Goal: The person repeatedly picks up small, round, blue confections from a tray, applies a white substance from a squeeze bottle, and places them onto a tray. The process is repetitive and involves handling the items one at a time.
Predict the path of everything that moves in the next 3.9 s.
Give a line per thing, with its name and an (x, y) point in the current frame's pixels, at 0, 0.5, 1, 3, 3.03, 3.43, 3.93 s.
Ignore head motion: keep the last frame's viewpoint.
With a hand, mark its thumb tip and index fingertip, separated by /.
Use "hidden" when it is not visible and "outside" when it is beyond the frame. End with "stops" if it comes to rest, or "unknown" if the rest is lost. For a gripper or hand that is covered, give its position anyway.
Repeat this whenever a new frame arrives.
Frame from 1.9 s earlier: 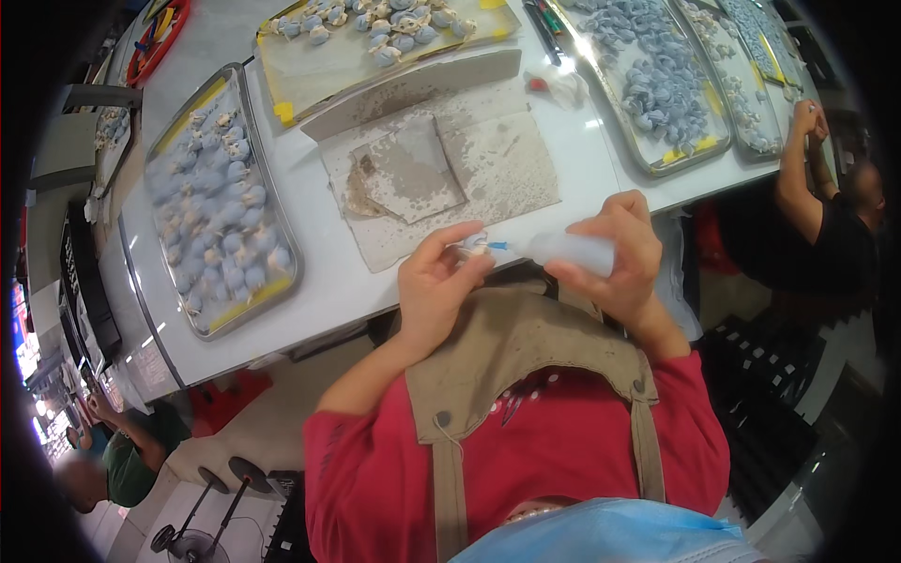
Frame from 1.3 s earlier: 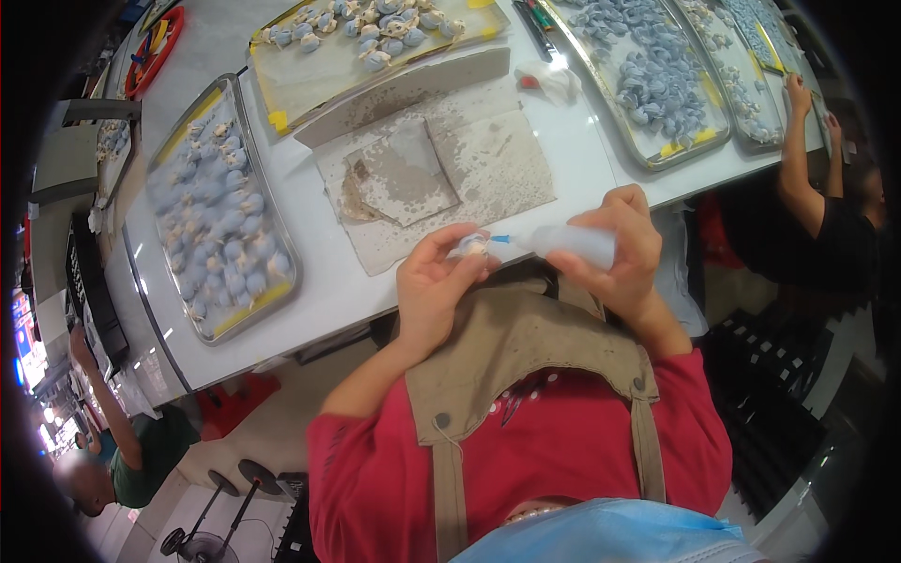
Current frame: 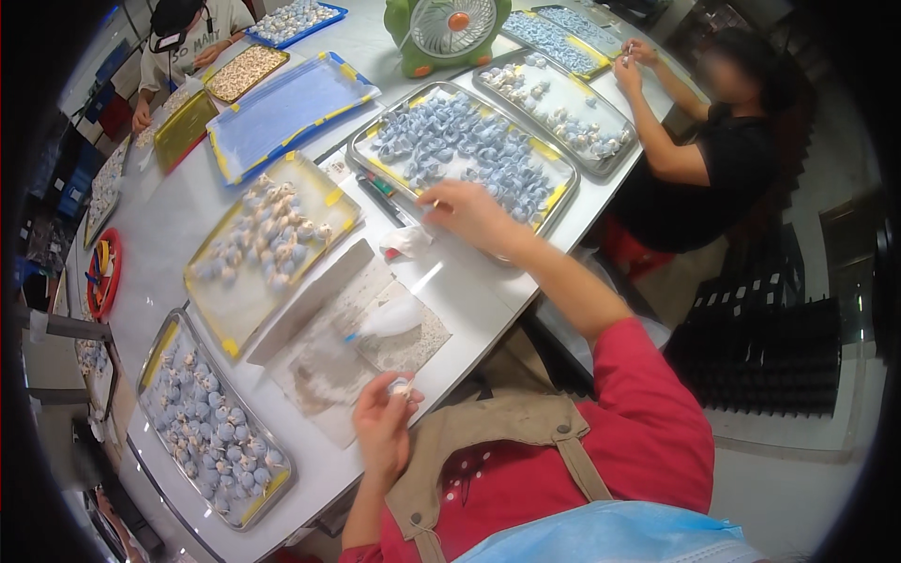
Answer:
small blue and cream figurine: (400, 388) (405, 389) (405, 393) (249, 472) (239, 476) hidden hidden
small blue shell piece: (427, 205) (413, 391) (407, 391) (249, 471) (238, 475) hidden hidden
left hand: (400, 396)/(391, 371) (402, 402)/(401, 368) (415, 403)/(399, 374) (260, 470)/(242, 467) (252, 469)/(236, 467) (278, 285)/(262, 279) (220, 309)/(218, 304)
right hand: (431, 220)/(424, 206) (423, 398)/(409, 388) (429, 394)/(420, 386) (410, 367)/(393, 342) (411, 361)/(395, 339) (418, 326)/(411, 319) (402, 324)/(392, 300)

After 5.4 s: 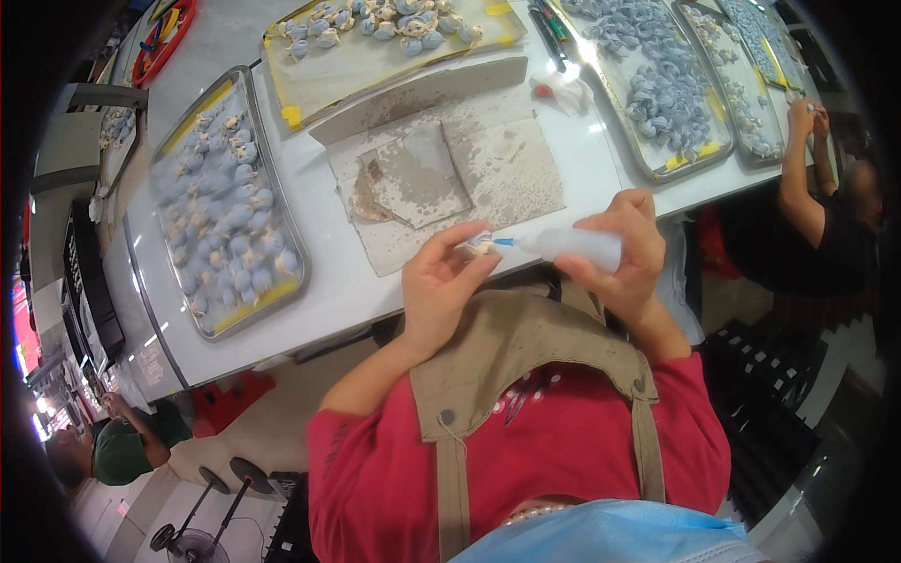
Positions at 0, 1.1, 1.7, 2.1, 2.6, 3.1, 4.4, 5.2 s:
white squeeze bottle with blue nozzle: (574, 248) (574, 205) (512, 165) stops
small blue and cream figurine: (480, 246) (471, 238) (483, 246) (507, 227) (509, 228) (501, 237) (368, 254) hidden
small blue shell piece: hidden hidden (646, 99) (643, 117) (516, 225) (502, 236) (368, 254) hidden
left hand: (489, 263)/(482, 227) (471, 251)/(463, 220) (483, 264)/(476, 222) (513, 244)/(504, 206) (518, 242)/(513, 201) (505, 251)/(504, 215) (372, 268)/(357, 243) (305, 63)/(298, 49)
right hand: (558, 257)/(585, 229) (565, 211)/(582, 191) (646, 114)/(638, 99) (639, 123)/(642, 109) (532, 245)/(532, 213) (530, 248)/(529, 233) (468, 249)/(454, 210) (531, 188)/(537, 151)

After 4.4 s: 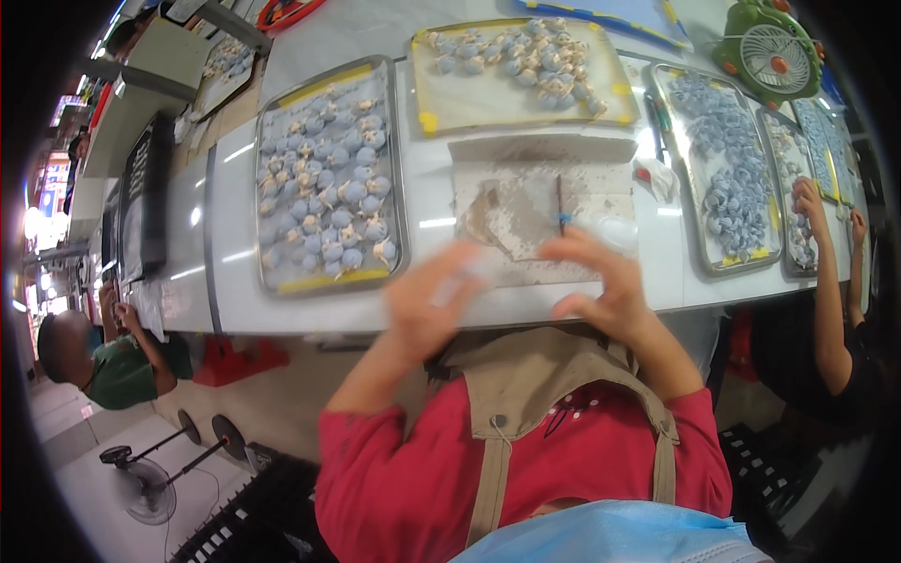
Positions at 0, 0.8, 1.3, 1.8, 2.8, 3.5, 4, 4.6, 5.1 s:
white squeeze bottle with blue nozzle: (607, 234) (608, 235) (661, 265) (660, 311) (660, 308) (609, 226) (613, 212) stops
small blue and cream figurine: hidden (454, 71) (579, 288) (570, 292) (576, 289) (565, 301) (580, 287) (604, 278) (594, 281)
small blue shell piece: hidden hidden hidden hidden hidden hidden (726, 168) (606, 286) (597, 282)
left hand: (474, 281)/(470, 255) (457, 78)/(451, 62) (580, 296)/(586, 275) (573, 305)/(574, 274) (577, 300)/(575, 274) (559, 317)/(561, 277) (581, 302)/(584, 266) (609, 297)/(608, 254) (598, 300)/(601, 260)
right hand: (561, 290)/(562, 254) (616, 254)/(629, 224) (658, 271)/(666, 256) (642, 315)/(670, 299) (641, 311)/(669, 296) (629, 224)/(640, 220) (721, 162)/(723, 158) (623, 298)/(625, 283) (610, 301)/(619, 286)

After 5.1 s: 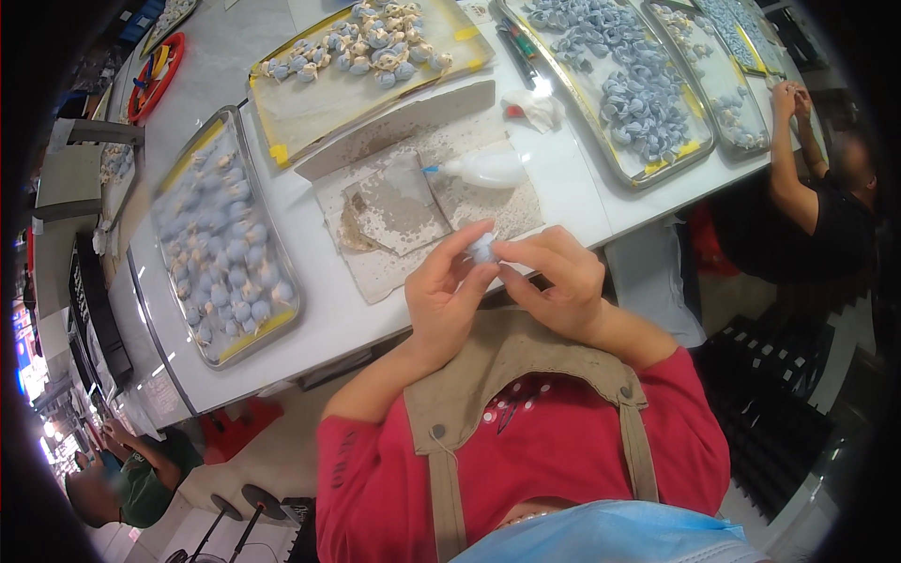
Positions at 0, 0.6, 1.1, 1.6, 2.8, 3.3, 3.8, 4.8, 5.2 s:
small blue and cream figurine: (480, 251) (489, 263) (487, 259) (486, 268) (498, 290) (497, 288) (489, 275) (472, 256) (464, 266)
small blue shell piece: (483, 251) (490, 262) (488, 259) (488, 268) (499, 293) (498, 290) (489, 275) (472, 256) (464, 266)
left hand: (493, 269)/(482, 224) (495, 279)/(488, 244) (500, 279)/(486, 231) (493, 281)/(486, 243) (500, 315)/(500, 271) (498, 307)/(503, 275) (485, 299)/(462, 235) (473, 269)/(440, 210) (465, 278)/(447, 214)
right hand: (509, 264)/(505, 247) (519, 269)/(515, 260) (519, 277)/(516, 262) (521, 276)/(513, 265) (508, 314)/(483, 254) (506, 310)/(488, 261) (501, 299)/(482, 250) (488, 277)/(471, 255) (482, 283)/(466, 255)

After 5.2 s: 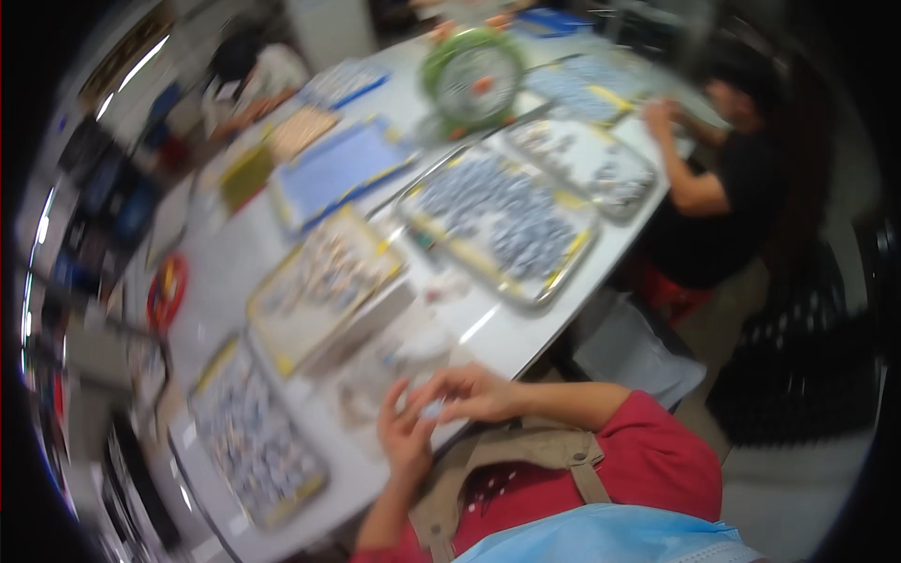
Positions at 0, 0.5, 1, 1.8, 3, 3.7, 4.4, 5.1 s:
white squeeze bottle with blue nozzle: (420, 346) (420, 346) (420, 346) (436, 339) (485, 391) (488, 386) (480, 364) (432, 340)
small blue and cream figurine: (431, 410) (253, 425) hidden hidden hidden hidden hidden hidden
small blue and cream figurine: hidden hidden hidden (313, 350) (438, 416) (436, 413) (426, 415) (434, 414)
small blue shell piece: (431, 410) (253, 425) hidden hidden hidden hidden hidden hidden
left hand: (435, 418)/(412, 380) (262, 421)/(247, 415) (276, 288)/(270, 276) (333, 358)/(316, 333) (450, 423)/(432, 400) (446, 421)/(432, 401) (429, 422)/(420, 403) (433, 425)/(430, 402)
right hand: (443, 416)/(427, 401) (480, 352)/(473, 340) (481, 346)/(476, 341) (462, 328)/(458, 312) (482, 401)/(492, 374) (484, 394)/(495, 371) (477, 370)/(483, 351) (487, 225)/(491, 217)

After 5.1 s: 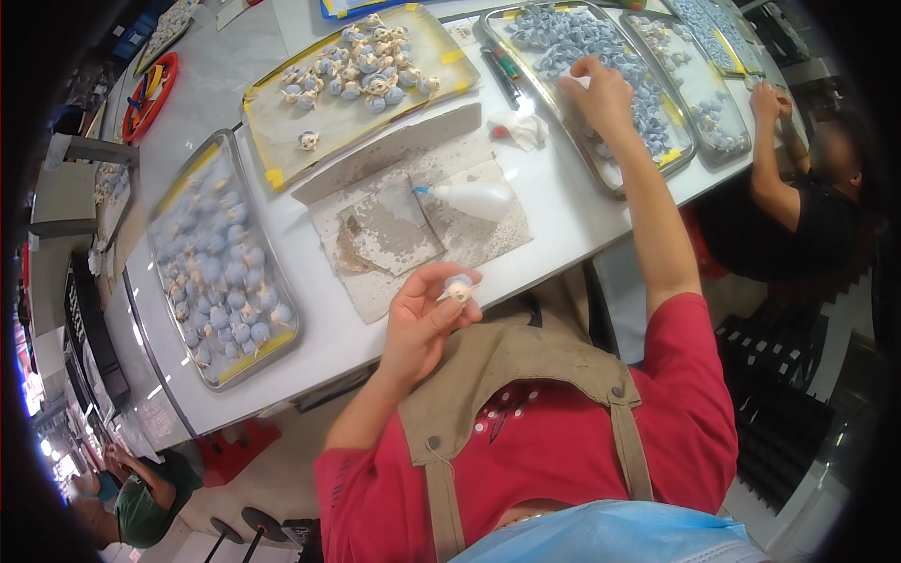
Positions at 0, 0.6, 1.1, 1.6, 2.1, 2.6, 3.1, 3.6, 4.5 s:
small blue and cream figurine: (459, 289) (473, 275) (458, 286) (481, 292) (493, 304) (483, 296) (487, 297) (300, 238) hidden
small blue and cream figurine: (308, 141) (308, 141) (308, 141) (308, 141) (308, 141) (308, 141) (308, 141) (308, 141) (393, 243)
small blue shell piece: (579, 82) (478, 278) (459, 286) (482, 293) (493, 305) (483, 296) (487, 297) (300, 238) hidden
left hand: (455, 305)/(455, 270) (476, 294)/(467, 253) (467, 301)/(459, 262) (480, 309)/(479, 269) (490, 320)/(492, 291) (479, 312)/(480, 279) (494, 315)/(487, 282) (319, 250)/(303, 225) (397, 251)/(387, 222)
right hand: (570, 79)/(577, 72) (492, 288)/(497, 272) (485, 297)/(481, 285) (494, 299)/(481, 250) (501, 324)/(472, 278) (499, 309)/(464, 267) (504, 305)/(472, 270) (517, 233)/(503, 207) (491, 211)/(496, 180)

